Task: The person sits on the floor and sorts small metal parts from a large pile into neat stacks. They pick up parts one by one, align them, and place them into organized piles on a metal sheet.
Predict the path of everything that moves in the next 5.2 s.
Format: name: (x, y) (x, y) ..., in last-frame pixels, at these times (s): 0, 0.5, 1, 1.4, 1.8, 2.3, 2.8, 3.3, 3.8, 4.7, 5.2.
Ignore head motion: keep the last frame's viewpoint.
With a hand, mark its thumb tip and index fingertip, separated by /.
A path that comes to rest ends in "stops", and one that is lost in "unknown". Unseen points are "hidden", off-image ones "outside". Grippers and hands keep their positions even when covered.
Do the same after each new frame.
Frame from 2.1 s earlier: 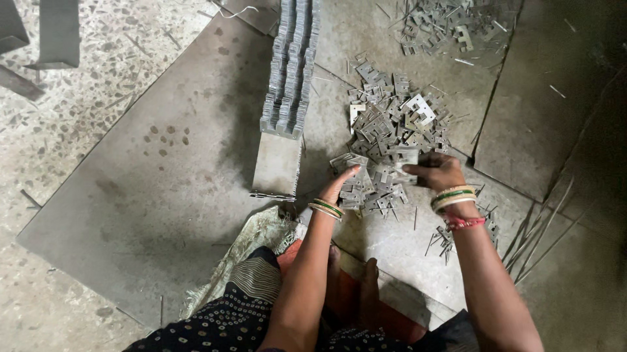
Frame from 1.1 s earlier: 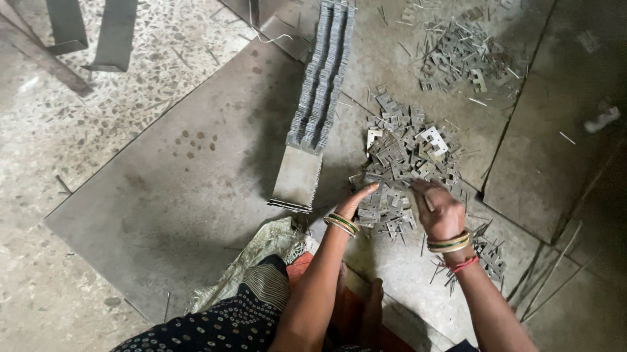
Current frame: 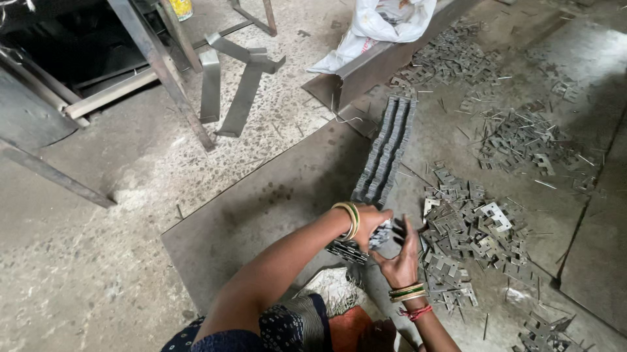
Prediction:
bunch of E-shaped metal plates: (379, 233) (376, 235) (371, 232) (366, 225) (364, 219) (366, 219) (366, 218) (366, 216) (362, 216) hidden hidden
left hand: (360, 254)/(384, 220) (361, 254)/(386, 224) (368, 241)/(373, 193) (350, 216)/(336, 195) (345, 191)/(350, 188) (348, 195)/(351, 192) (349, 194)/(349, 188) (351, 185)/(351, 179) (354, 155)/(358, 154) (402, 136)/(394, 124) (462, 244)/(450, 236)
right hand: (368, 252)/(407, 214) (366, 253)/(393, 210) (365, 256)/(382, 218) (363, 243)/(393, 208) (351, 242)/(398, 196) (349, 238)/(391, 194) (353, 239)/(404, 203) (366, 215)/(410, 192) (392, 179)/(412, 172) (478, 212)/(490, 201) (540, 308)/(550, 299)

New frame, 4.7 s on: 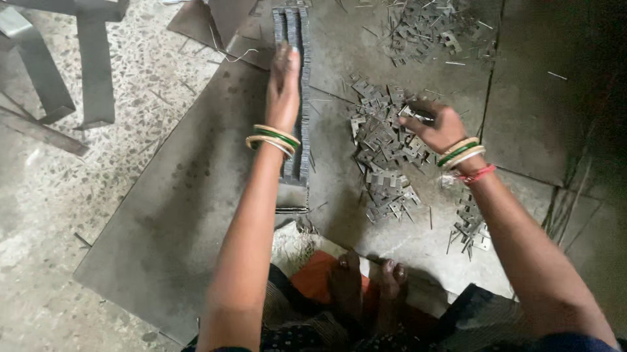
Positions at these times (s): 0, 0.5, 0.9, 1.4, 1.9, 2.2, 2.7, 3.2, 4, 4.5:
small bunch of E-shaped metal plates: hidden hidden hidden (393, 184) (394, 181) (393, 185) (394, 188) (376, 172) (401, 160) (405, 166)
left hand: (294, 60)/(283, 46) (394, 158)/(382, 153) (380, 190)/(368, 182) (384, 192)/(386, 188) (388, 189)/(388, 186) (386, 185)/(387, 181) (386, 190)/(389, 182) (388, 176)/(380, 164) (391, 170)/(387, 152) (392, 164)/(395, 151)
right hand: (400, 120)/(408, 103) (472, 186)/(478, 175) (417, 235)/(398, 204) (431, 217)/(419, 202) (439, 212)/(442, 205) (426, 223)/(425, 212) (439, 208)/(450, 202) (431, 198)/(432, 195) (421, 173)/(423, 164) (419, 168)/(420, 160)

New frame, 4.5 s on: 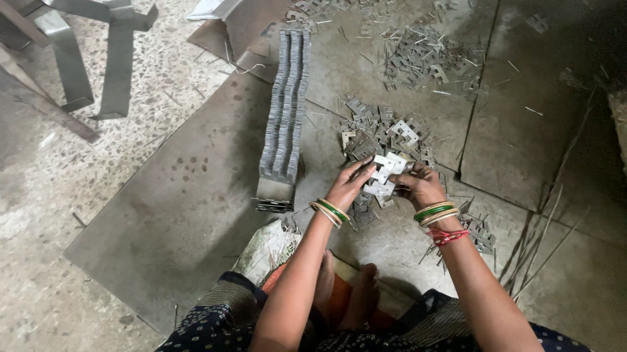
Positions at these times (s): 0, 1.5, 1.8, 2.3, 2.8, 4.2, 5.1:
small bunch of E-shaped metal plates: (384, 174) (376, 175) (377, 176) (370, 183) (339, 178) (354, 200) (338, 205)
left hand: (372, 170)/(377, 160) (382, 180)/(375, 163) (383, 181)/(372, 168) (371, 184)/(370, 176) (345, 176)/(342, 169) (338, 178)/(337, 183) (337, 187)/(340, 191)
right hand: (396, 177)/(398, 170) (409, 175)/(402, 171) (401, 181)/(400, 174) (390, 186)/(388, 178) (375, 220)/(364, 195) (381, 205)/(383, 202) (385, 200)/(389, 200)

